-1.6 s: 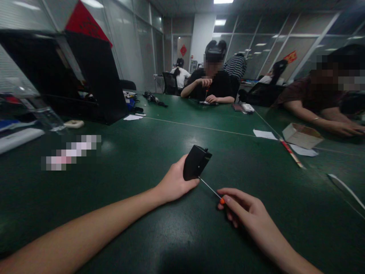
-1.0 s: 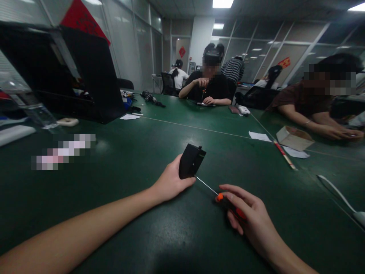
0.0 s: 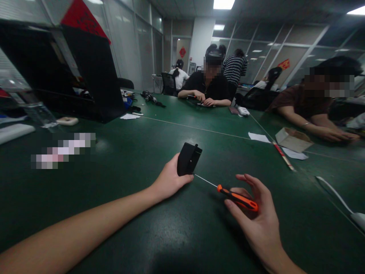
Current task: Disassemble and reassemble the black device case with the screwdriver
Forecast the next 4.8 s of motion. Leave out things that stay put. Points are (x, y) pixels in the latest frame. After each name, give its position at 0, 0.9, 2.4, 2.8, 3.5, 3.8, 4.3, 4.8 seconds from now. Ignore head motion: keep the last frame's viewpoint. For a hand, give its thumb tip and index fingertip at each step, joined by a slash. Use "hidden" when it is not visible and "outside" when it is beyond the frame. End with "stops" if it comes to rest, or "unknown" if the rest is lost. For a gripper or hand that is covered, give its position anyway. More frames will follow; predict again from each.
black device case with circuit board: (187, 159) (191, 163) (192, 165) (192, 166) (193, 166) stops
black case cover plate: (193, 161) (198, 167) hidden hidden hidden hidden hidden hidden
orange and black screwdriver: (222, 190) (224, 189) (222, 194) (221, 198) (220, 197) (219, 197) (224, 196) (223, 197)
left hand: (194, 176)/(192, 160) (196, 183)/(196, 161) (188, 180)/(196, 153) (188, 181)/(197, 155) stops
right hand: (230, 196)/(244, 176) (224, 191)/(223, 186) (224, 190)/(217, 190) (221, 193)/(215, 188) (217, 196)/(214, 189) (218, 194)/(212, 193) (218, 194)/(216, 201) (217, 194)/(218, 201)

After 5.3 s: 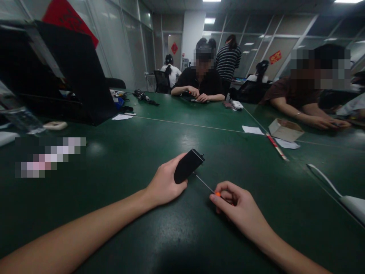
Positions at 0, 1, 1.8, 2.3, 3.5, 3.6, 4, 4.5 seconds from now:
black device case with circuit board: (188, 166) (187, 163) (198, 202) (197, 202) (191, 191) stops
black case cover plate: hidden (194, 166) (198, 197) (197, 198) (191, 188) stops
orange and black screwdriver: (217, 195) (220, 198) (227, 191) (223, 180) (239, 183) (239, 183) (235, 182) (232, 187)
left hand: (185, 180)/(192, 153) (195, 182)/(192, 161) (202, 215)/(207, 175) (205, 219)/(204, 191) (200, 198)/(199, 183) stops
right hand: (209, 193)/(213, 196) (209, 197)/(217, 200) (211, 193)/(218, 197) (218, 184)/(214, 170) (255, 164)/(253, 173) (254, 165)/(251, 174) (246, 165)/(244, 172) (243, 170)/(243, 174)

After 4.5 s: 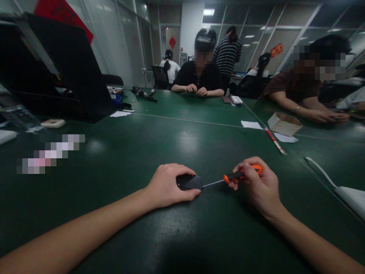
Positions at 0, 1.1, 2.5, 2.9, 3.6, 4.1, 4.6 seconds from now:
black device case with circuit board: (189, 185) (193, 194) (190, 189) (192, 189) (222, 170) (212, 169) (210, 168)
black case cover plate: (189, 182) (194, 191) (183, 159) (171, 152) (181, 156) (188, 162) (195, 166)
orange and black screwdriver: (229, 179) (212, 182) (203, 169) stops
left hand: (199, 192)/(197, 177) (199, 205)/(202, 179) (188, 163)/(190, 161) (162, 141)/(182, 150) (177, 150)/(192, 154) (188, 163)/(197, 159) (197, 173)/(201, 163)
right hand: (240, 163)/(240, 167) (219, 186)/(216, 178) (204, 213)/(204, 176) (195, 201)/(197, 183) (230, 164)/(215, 162) (214, 177)/(210, 157) (207, 182)/(217, 156)

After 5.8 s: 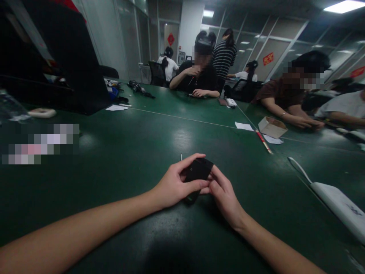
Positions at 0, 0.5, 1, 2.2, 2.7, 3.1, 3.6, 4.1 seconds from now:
black device case with circuit board: (199, 177) (209, 184) (208, 180) (202, 183) (200, 186) (200, 181) (192, 173) (193, 168)
black case cover plate: (197, 174) (211, 182) (210, 178) (202, 178) (201, 182) (201, 173) (194, 168) (196, 166)
left hand: (208, 185)/(205, 156) (207, 210)/(210, 159) (205, 204)/(210, 159) (205, 180)/(206, 167) (197, 168)/(204, 171) (192, 165)/(195, 155) (204, 179)/(188, 146) (204, 179)/(202, 164)
right hand: (207, 178)/(197, 161) (219, 166)/(202, 165) (219, 164)/(204, 166) (213, 174)/(206, 169) (212, 175)/(206, 176) (212, 175)/(202, 172) (203, 180)/(195, 171) (199, 186)/(190, 174)

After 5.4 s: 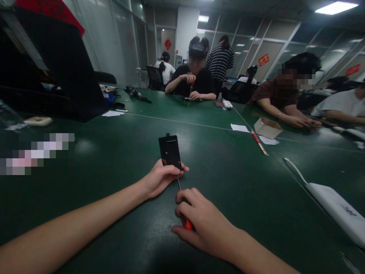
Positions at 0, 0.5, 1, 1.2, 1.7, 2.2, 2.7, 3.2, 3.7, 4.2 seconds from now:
black case cover plate: (172, 154) (175, 154) (172, 153) (173, 154) (177, 157) (180, 158) (181, 159) (177, 157) (176, 157) (182, 159)
orange and black screwdriver: (184, 213) (205, 172) (202, 177) (202, 178) (202, 180) (200, 184) (201, 185) (199, 184) (196, 183) (196, 179)
left hand: (181, 171)/(182, 163) (179, 174)/(181, 169) (177, 171)/(180, 166) (176, 173)/(178, 171) (175, 174)/(173, 171) (175, 175)/(174, 170) (175, 176)/(175, 170) (176, 174)/(176, 173) (178, 172)/(176, 175) (179, 177)/(177, 174)
right hand: (176, 230)/(177, 218) (208, 176)/(206, 174) (208, 181)/(206, 181) (207, 182)/(206, 183) (200, 183)/(199, 179) (197, 185)/(195, 186) (199, 183)/(197, 180) (200, 177)/(198, 178) (196, 184)/(192, 187) (199, 184)/(192, 181)

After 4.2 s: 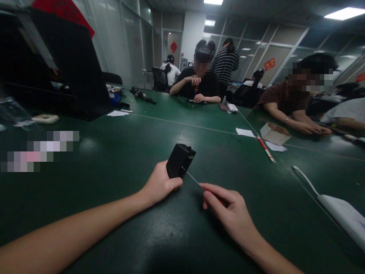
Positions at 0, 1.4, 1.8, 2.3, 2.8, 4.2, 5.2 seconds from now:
black device case with circuit board: (179, 161) (179, 160) (180, 160) (179, 161) (179, 161) (188, 194) (181, 184)
black case cover plate: (186, 163) hidden hidden hidden (185, 164) (188, 191) (181, 181)
orange and black screwdriver: (201, 186) (206, 192) (203, 192) (206, 190) (210, 192) (210, 192) (226, 189)
left hand: (182, 182)/(180, 179) (178, 175)/(179, 169) (178, 175)/(178, 170) (178, 176)/(179, 170) (186, 179)/(180, 175) (195, 210)/(198, 186) (187, 189)/(189, 173)
right hand: (204, 191)/(196, 187) (206, 190)/(201, 180) (204, 188)/(198, 194) (207, 184)/(205, 203) (203, 191)/(207, 199) (193, 203)/(195, 188) (219, 189)/(227, 190)

